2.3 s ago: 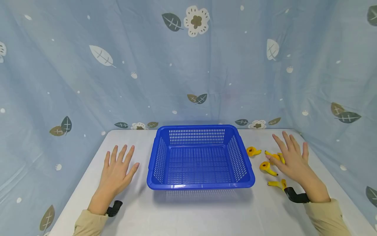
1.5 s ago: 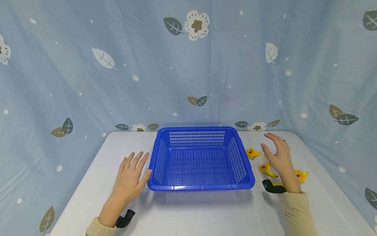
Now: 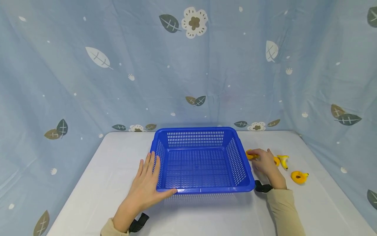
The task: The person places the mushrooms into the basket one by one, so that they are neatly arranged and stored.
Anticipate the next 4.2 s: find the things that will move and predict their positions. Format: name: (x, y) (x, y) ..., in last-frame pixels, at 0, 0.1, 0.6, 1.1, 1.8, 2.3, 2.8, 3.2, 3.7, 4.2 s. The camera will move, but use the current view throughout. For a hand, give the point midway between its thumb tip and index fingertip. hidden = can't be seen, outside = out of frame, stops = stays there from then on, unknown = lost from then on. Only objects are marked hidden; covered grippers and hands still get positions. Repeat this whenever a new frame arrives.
yellow chanterelle mushroom: (252, 156) (252, 156) (252, 155) (253, 150) (252, 145) (253, 145) (252, 139) (247, 133) (236, 126) (217, 125)
right hand: (251, 157) (251, 157) (252, 155) (253, 150) (251, 146) (252, 144) (251, 138) (247, 131) (235, 124) (217, 121)

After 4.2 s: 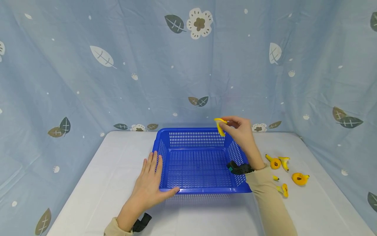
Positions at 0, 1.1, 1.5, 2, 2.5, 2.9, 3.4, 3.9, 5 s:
yellow chanterelle mushroom: (220, 125) (191, 126) (186, 131) (181, 139) (180, 146) (181, 151) (181, 155) stops
right hand: (220, 122) (191, 123) (183, 130) (177, 138) (177, 146) (179, 149) (179, 153) (179, 155) (180, 147)

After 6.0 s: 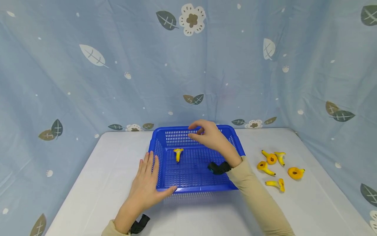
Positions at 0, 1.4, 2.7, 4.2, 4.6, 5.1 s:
yellow chanterelle mushroom: (265, 168) (265, 168) (263, 168) (261, 162) (260, 158) (258, 154)
right hand: (187, 133) (264, 148) (262, 170) (260, 163) (256, 157) (255, 152)

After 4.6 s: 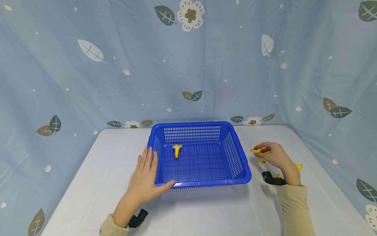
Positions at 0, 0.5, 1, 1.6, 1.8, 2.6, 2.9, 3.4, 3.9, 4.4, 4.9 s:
yellow chanterelle mushroom: (258, 153) (256, 150) (253, 145) (247, 134) (243, 131) (221, 124) (207, 125) (196, 126) (194, 134) (194, 141) (193, 148)
right hand: (254, 153) (254, 148) (251, 143) (245, 132) (242, 128) (218, 121) (204, 123) (193, 125) (190, 132) (190, 140) (189, 147)

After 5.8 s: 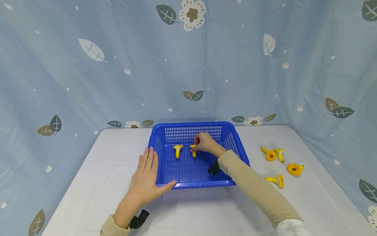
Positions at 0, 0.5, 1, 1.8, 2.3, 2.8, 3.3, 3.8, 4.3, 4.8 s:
right hand: (191, 149) (191, 148) (192, 143) (197, 133) (206, 125) (232, 123) (258, 128) (275, 134) (297, 148) (302, 167)

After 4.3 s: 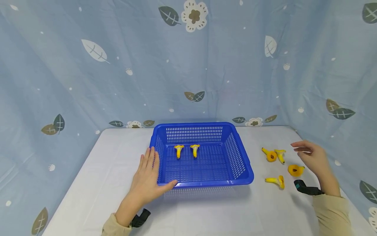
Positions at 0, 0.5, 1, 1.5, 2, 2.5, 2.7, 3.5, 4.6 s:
wide-capped yellow chanterelle mushroom: (296, 170) (296, 170) (295, 171) (295, 171) (293, 167) (286, 159) (283, 156) (271, 145) (244, 131)
right hand: (297, 149) (302, 168) (297, 174) (297, 174) (293, 168) (286, 160) (283, 157) (268, 145) (242, 129)

